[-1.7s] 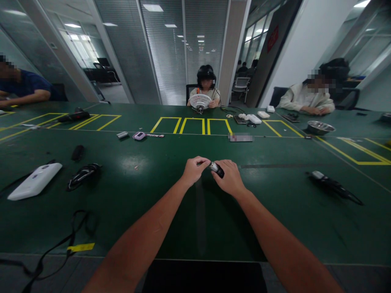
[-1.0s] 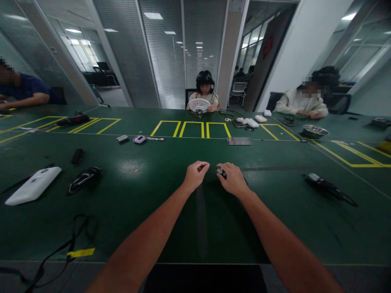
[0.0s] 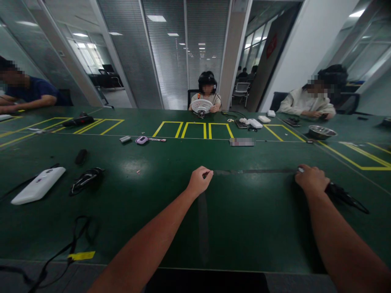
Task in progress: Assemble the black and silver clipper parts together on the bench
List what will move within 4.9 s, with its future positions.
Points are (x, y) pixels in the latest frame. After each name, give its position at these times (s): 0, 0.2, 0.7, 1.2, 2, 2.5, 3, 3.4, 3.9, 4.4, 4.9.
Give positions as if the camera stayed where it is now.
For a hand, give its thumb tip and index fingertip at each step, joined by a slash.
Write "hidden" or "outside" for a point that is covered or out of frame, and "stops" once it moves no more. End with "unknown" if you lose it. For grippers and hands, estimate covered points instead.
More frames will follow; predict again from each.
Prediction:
black and silver hair clipper: (304, 172) (306, 172) hidden hidden (329, 183) stops
black and silver hair clipper: (87, 180) (87, 180) (87, 180) (87, 180) (87, 180) (87, 180) (87, 180) (88, 178) (90, 172) (194, 163) (199, 173)
small black clipper lever: hidden hidden hidden hidden hidden (221, 171) (217, 173) (217, 174) (219, 174) (215, 174) (212, 175)
left hand: (212, 172)/(213, 175) (212, 172)/(213, 175) (212, 172)/(212, 175) (212, 173)/(213, 175) (203, 167)/(206, 173) (202, 166)/(204, 172) (129, 155)/(117, 149) (106, 178)/(82, 174) (100, 173)/(85, 167) (195, 166)/(193, 154) (201, 178)/(201, 166)
right hand: (298, 172)/(299, 168) (302, 174)/(303, 169) (302, 171)/(304, 172) (301, 173)/(302, 173) (231, 164)/(227, 164) (224, 173)/(218, 171) (220, 176)/(213, 174) (220, 176)/(213, 174) (221, 175)/(215, 174) (210, 176)/(210, 162) (203, 177)/(202, 171)

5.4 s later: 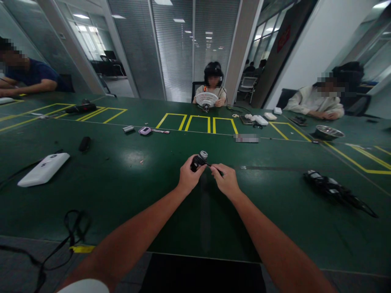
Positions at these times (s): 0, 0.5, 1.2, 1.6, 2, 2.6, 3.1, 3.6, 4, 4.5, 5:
black and silver hair clipper: (198, 161) (202, 164) (210, 166) (219, 173) (226, 172) (225, 173) (228, 174) (224, 179) (222, 183) stops
tiny silver screw: hidden hidden hidden hidden hidden hidden (197, 154) (205, 163) (208, 163) (210, 165) hidden
left hand: (206, 166)/(201, 157) (210, 169)/(206, 159) (213, 171)/(210, 159) (196, 163)/(197, 159) (126, 156)/(114, 152) (119, 158)/(119, 156) (199, 154)/(199, 153) (206, 164)/(203, 160) (208, 165)/(206, 160) (210, 167)/(209, 163) (211, 168)/(210, 165)
right hand: (212, 168)/(208, 168) (214, 168)/(210, 164) (211, 164)/(207, 161) (222, 161)/(214, 163) (226, 160)/(220, 161) (225, 161)/(218, 162) (228, 159)/(219, 162) (221, 164)/(214, 166) (217, 168)/(211, 172) stops

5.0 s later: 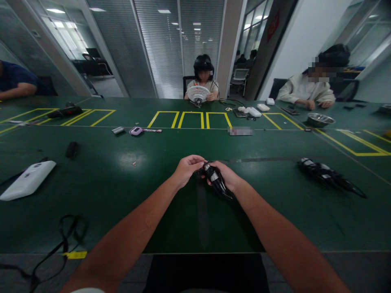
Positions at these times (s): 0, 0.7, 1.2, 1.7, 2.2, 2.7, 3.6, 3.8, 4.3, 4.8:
black and silver hair clipper: (216, 178) (216, 179) (217, 179) (216, 180) (216, 180) (216, 180) (215, 175) (214, 175) (238, 163) (299, 165)
left hand: (205, 164)/(204, 160) (204, 166)/(204, 162) (204, 167)/(204, 163) (204, 167)/(204, 163) (204, 167)/(206, 163) (204, 166)/(205, 163) (206, 168)/(211, 164) (208, 170)/(213, 165) (201, 165)/(204, 160) (203, 169)/(205, 169)
right hand: (209, 165)/(204, 168) (209, 165)/(204, 169) (209, 166)/(203, 170) (209, 166)/(203, 170) (208, 166)/(202, 170) (208, 166)/(202, 171) (213, 158)/(209, 163) (215, 159)/(211, 160) (242, 147)/(240, 148) (289, 162)/(294, 162)

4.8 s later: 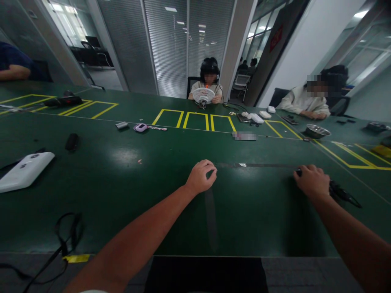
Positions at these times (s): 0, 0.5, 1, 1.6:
black and silver hair clipper: (304, 173) (311, 176) (313, 176) (324, 182)

